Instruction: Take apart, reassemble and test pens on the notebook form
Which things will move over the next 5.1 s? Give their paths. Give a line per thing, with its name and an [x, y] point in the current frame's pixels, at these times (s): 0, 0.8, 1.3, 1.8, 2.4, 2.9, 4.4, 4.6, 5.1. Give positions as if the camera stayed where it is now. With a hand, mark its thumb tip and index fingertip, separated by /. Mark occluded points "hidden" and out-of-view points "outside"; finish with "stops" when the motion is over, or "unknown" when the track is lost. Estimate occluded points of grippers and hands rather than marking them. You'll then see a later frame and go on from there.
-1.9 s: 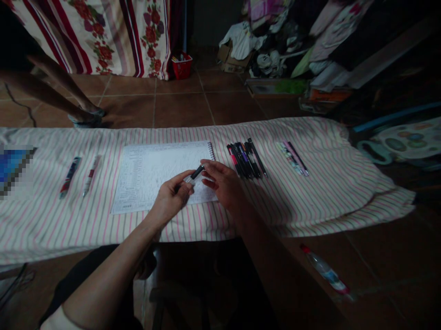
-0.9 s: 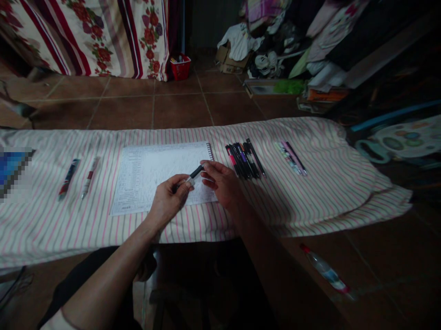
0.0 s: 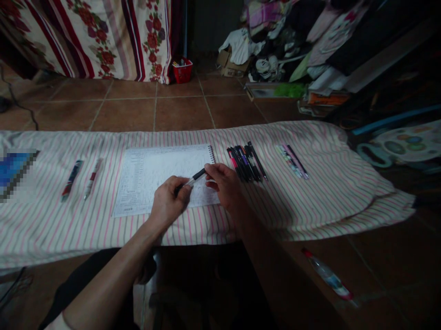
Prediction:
right hand: [205, 164]/[207, 170] [207, 164]/[204, 164] [208, 163]/[202, 166] [205, 166]/[203, 166] [204, 166]/[202, 162] [204, 167]/[206, 169] [203, 166]/[204, 166] stops

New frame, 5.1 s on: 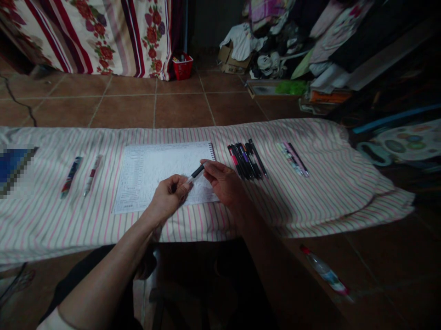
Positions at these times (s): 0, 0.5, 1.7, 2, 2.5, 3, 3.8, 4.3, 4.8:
black pen with clear barrel: [190, 178] [189, 177] [191, 177] [191, 178] [191, 177] [174, 172] stops
left hand: [195, 183]/[189, 187] [195, 182]/[190, 188] [197, 183]/[194, 187] [197, 184]/[194, 188] [195, 183]/[193, 185] [175, 174]/[182, 172] [174, 174]/[181, 174] stops
right hand: [204, 164]/[203, 162] [203, 164]/[202, 160] [206, 162]/[201, 157] [205, 162]/[200, 160] [203, 161]/[198, 157] [182, 188]/[181, 163] [178, 198]/[172, 172] stops

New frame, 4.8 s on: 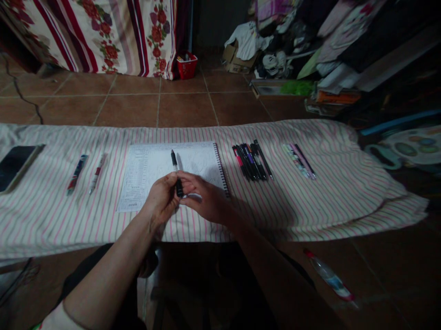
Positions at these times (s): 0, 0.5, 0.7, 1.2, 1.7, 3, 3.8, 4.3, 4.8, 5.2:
black pen with clear barrel: [177, 173] [176, 172] [176, 172] [177, 172] [181, 164] [191, 163] [220, 132] [205, 137] stops
left hand: [176, 177]/[183, 175] [176, 176]/[182, 173] [176, 177]/[182, 173] [176, 175]/[183, 173] [186, 169]/[188, 165] [184, 163]/[187, 163] [192, 177]/[193, 168] stops
right hand: [182, 200]/[176, 174] [181, 197]/[176, 175] [181, 198]/[175, 176] [182, 200]/[175, 176] [189, 185]/[183, 166] [183, 159]/[180, 156] [201, 127]/[202, 131] [189, 136]/[189, 141] stops

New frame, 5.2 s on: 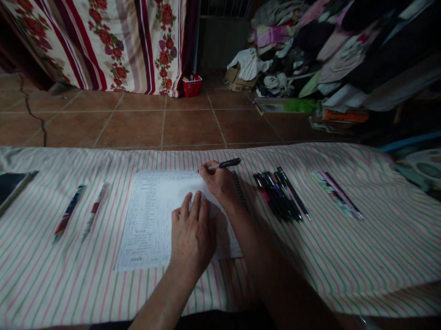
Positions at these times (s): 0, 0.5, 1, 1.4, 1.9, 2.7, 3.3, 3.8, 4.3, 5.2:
black pen with clear barrel: [219, 166] [230, 164] [246, 161] [287, 171] [295, 192] [289, 191] [289, 193] [294, 194] [293, 192] [293, 197]
left hand: [208, 218]/[208, 203] [207, 218]/[208, 203] [209, 218]/[209, 203] [209, 219]/[209, 204] [210, 220]/[210, 206] [212, 220]/[208, 205] [211, 221]/[208, 206] [209, 223]/[207, 208] [207, 224]/[207, 212] [88, 212]/[89, 206]
right hand: [202, 168]/[200, 170] [208, 163]/[207, 167] [221, 157]/[221, 167] [268, 180]/[275, 187] [296, 194]/[304, 207] [291, 198]/[293, 198] [290, 199]/[293, 197] [295, 198]/[296, 195] [296, 196]/[294, 195] [176, 218]/[172, 215]

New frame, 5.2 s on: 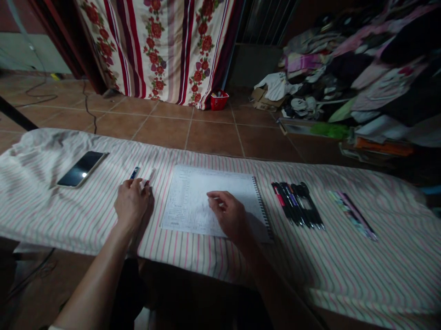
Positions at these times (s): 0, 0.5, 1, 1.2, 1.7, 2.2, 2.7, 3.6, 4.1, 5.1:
white pen with red markings: [146, 186] [169, 183] [196, 190] [202, 193] [207, 192] [205, 192] [205, 192] [202, 192] stops
left hand: [147, 185]/[144, 182] [173, 183]/[168, 185] [204, 192]/[199, 188] [211, 194]/[208, 189] [218, 190]/[215, 189] [217, 193]/[212, 188] [218, 193]/[212, 189] [214, 193]/[209, 190] [214, 193]/[209, 190] [210, 191]/[207, 189]
right hand: [211, 199]/[207, 197] [205, 201]/[203, 197] [219, 191]/[218, 192] [226, 189]/[223, 191] [231, 188]/[228, 190] [228, 188]/[226, 197] [227, 191]/[225, 192] [227, 190]/[226, 189] [226, 190]/[225, 193] [229, 190]/[227, 189]

